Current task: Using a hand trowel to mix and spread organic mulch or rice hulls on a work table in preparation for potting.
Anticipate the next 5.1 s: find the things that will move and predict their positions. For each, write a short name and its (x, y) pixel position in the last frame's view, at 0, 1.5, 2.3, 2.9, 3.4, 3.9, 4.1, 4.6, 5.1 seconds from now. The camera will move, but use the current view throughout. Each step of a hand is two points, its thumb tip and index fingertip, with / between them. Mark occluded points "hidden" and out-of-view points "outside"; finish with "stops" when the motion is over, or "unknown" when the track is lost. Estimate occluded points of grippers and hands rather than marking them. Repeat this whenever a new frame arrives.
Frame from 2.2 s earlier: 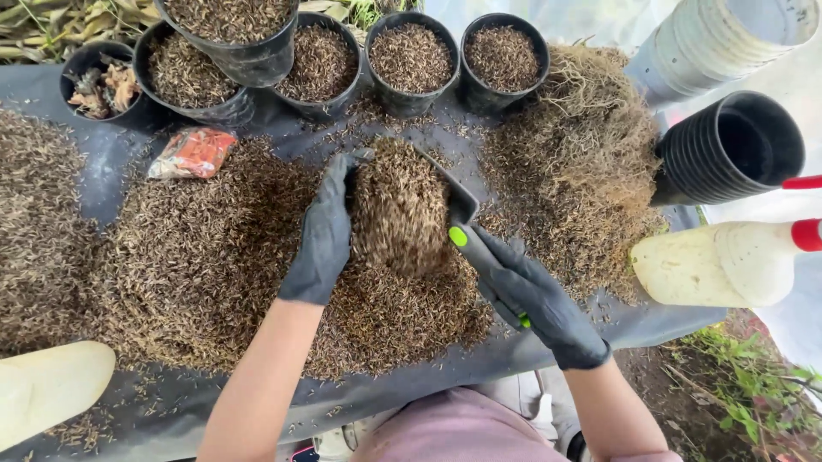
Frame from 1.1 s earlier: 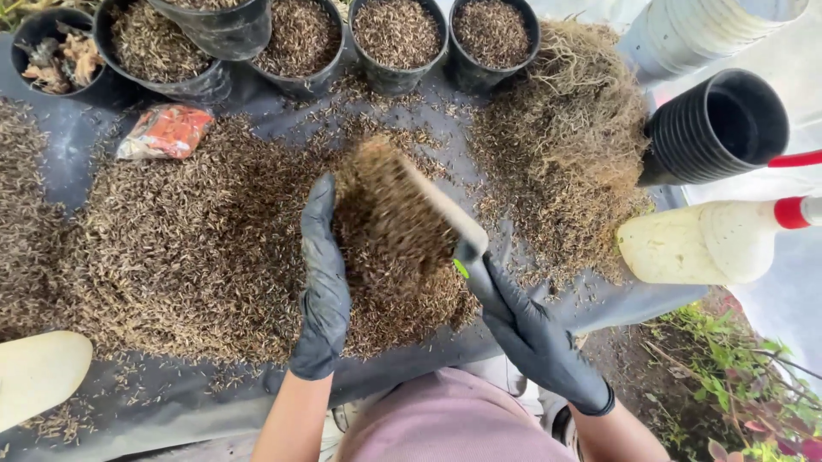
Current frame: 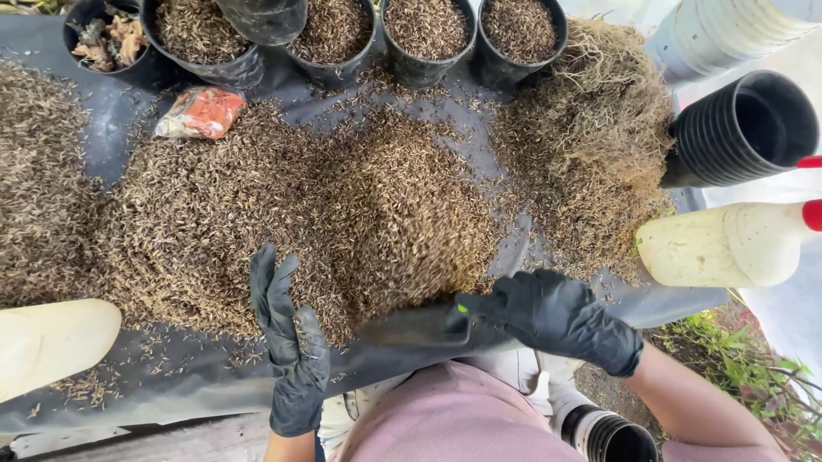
hand trowel with green-accented handle: (452, 318) (458, 292) (485, 247) (591, 289) (516, 237) (563, 183) (492, 187) (569, 229) (514, 216)
pile of rice hull potting mix: (411, 231) (407, 207) (404, 228) (423, 215) (435, 206) (427, 199) (424, 217) (421, 219) (414, 202)
left hand: (295, 312)/(291, 254) (221, 284)/(233, 270) (285, 322)/(288, 262) (357, 126)/(370, 122) (354, 141)/(385, 130) (348, 133)/(366, 115) (367, 125)/(401, 111) (356, 192)/(354, 157) (341, 181)/(351, 150)
right hand: (493, 300)/(477, 303) (504, 298)/(481, 276) (525, 278)/(513, 244) (618, 312)/(617, 286) (523, 264)/(530, 240) (575, 213)/(586, 188) (498, 223)/(507, 205) (586, 259)/(587, 239) (528, 251)/(538, 235)

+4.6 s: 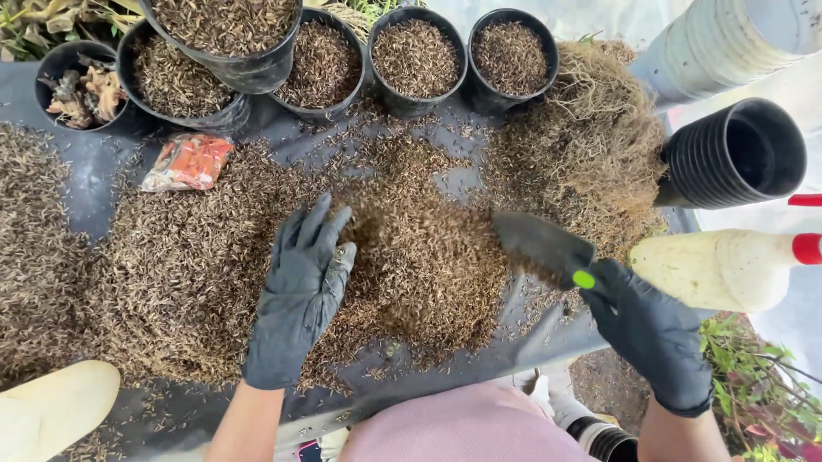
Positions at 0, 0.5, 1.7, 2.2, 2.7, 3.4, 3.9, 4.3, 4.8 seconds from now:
hand trowel with green-accented handle: (568, 263) (514, 253) (494, 179) (546, 217) (488, 251) (502, 285) (527, 184) (475, 173) (448, 203)
left hand: (357, 247)/(352, 204) (342, 240)/(349, 200) (359, 172)/(366, 150) (317, 224)/(327, 202) (353, 215)/(369, 197) (397, 301)/(346, 247) (376, 285)/(360, 240) (414, 306)/(346, 246) (415, 301)/(341, 254)
right hand: (585, 293)/(586, 274) (528, 288)/(538, 273) (508, 210)/(509, 185) (560, 252)/(568, 236) (493, 285)/(501, 270) (509, 323)/(516, 306) (538, 221)/(545, 204) (499, 200)/(495, 184) (476, 221)/(467, 200)

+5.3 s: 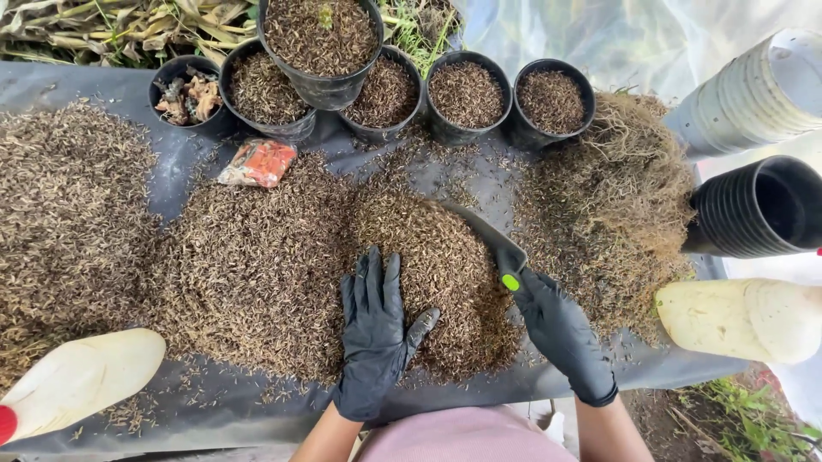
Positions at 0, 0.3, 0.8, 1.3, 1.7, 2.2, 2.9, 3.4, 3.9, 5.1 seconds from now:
hand trowel with green-accented handle: (506, 263) (528, 255) (530, 262) (522, 269) (537, 263) (495, 238) (469, 221) (498, 246) (559, 234) (486, 237)
left hand: (440, 306)/(395, 252) (438, 305)/(395, 253) (439, 304)/(397, 251) (438, 304)/(397, 253) (438, 308)/(391, 264) (412, 298)/(389, 259) (422, 309)/(376, 255) (427, 305)/(384, 252) (426, 307)/(379, 257) (361, 211)/(377, 202)
right hand: (523, 288)/(508, 281) (549, 297)/(550, 269) (540, 296)/(541, 284) (526, 309)/(529, 289) (545, 301)/(556, 271) (517, 263)/(521, 253) (494, 240)/(489, 220) (520, 273)/(519, 267) (566, 277)/(575, 244) (492, 278)/(496, 256)

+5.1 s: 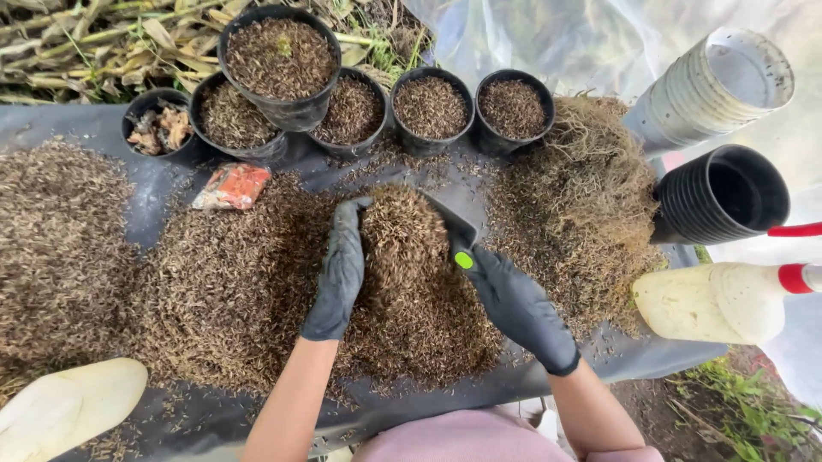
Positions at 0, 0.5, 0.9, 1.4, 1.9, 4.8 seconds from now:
hand trowel with green-accented handle: (461, 244) (538, 283) (493, 286) (545, 264) (503, 264) (521, 257)
pile of rice hull potting mix: (414, 276) (423, 286) (422, 283) (428, 284) (430, 284) (419, 285)
left hand: (336, 227)/(351, 216) (346, 268)/(345, 232) (383, 271)/(375, 234) (385, 272)/(375, 235) (393, 262)/(389, 223) unknown
right hand: (469, 283)/(473, 261) (563, 350)/(539, 311) (502, 327)/(490, 298) (551, 319)/(547, 287) (504, 319)/(505, 291) (524, 314)/(538, 273)

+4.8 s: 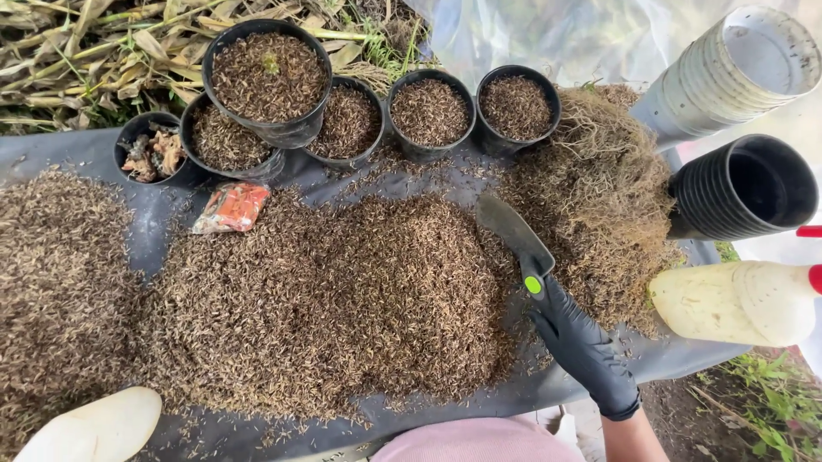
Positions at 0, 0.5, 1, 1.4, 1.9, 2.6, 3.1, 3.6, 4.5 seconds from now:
hand trowel with green-accented handle: (529, 261) (525, 260) (527, 255) (493, 265) (475, 246) (498, 295) (495, 220) (530, 276) (499, 296)
pile of rice hull potting mix: (426, 295) (426, 295) (426, 295) (426, 302) (429, 292) (432, 296) (432, 291) (440, 306) (449, 297)
right hand: (535, 318)/(547, 276) (546, 325)/(525, 303) (533, 312)/(538, 278) (514, 316)/(520, 273) (477, 305)/(483, 263) (512, 353)/(513, 312) (533, 285)/(530, 257) (540, 333)/(541, 302) (512, 344)/(506, 312)

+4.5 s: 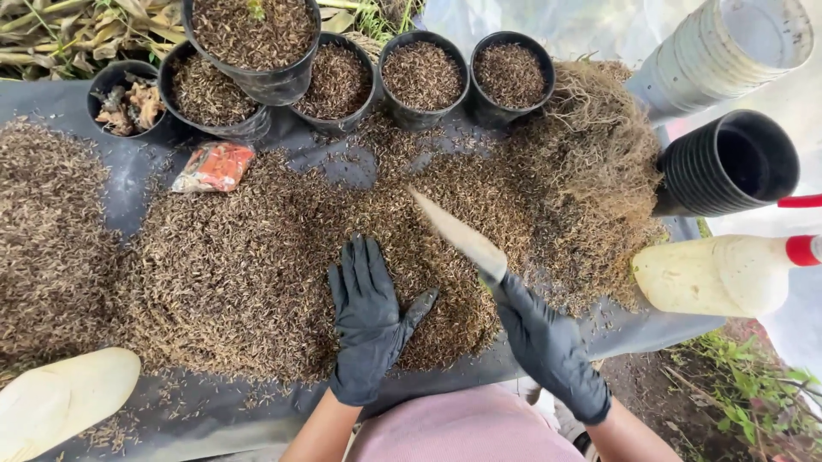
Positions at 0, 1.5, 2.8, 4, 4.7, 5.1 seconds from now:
hand trowel with green-accented handle: (484, 262) (451, 311) (482, 215) (494, 184) (522, 218) (493, 240)
pile of rice hull potting mix: (434, 263) (447, 245) (423, 276) (428, 273) (431, 276) (424, 266)
left hand: (436, 290)/(367, 239) (415, 311)/(358, 266) (400, 192)/(411, 163) (392, 162)/(399, 145) (407, 184)/(401, 177) (425, 219)/(414, 182)
right hand: (495, 309)/(490, 278) (486, 340)/(475, 308) (508, 268)/(493, 233) (499, 220)/(517, 223) (518, 263)/(524, 225) (508, 286)/(496, 264)

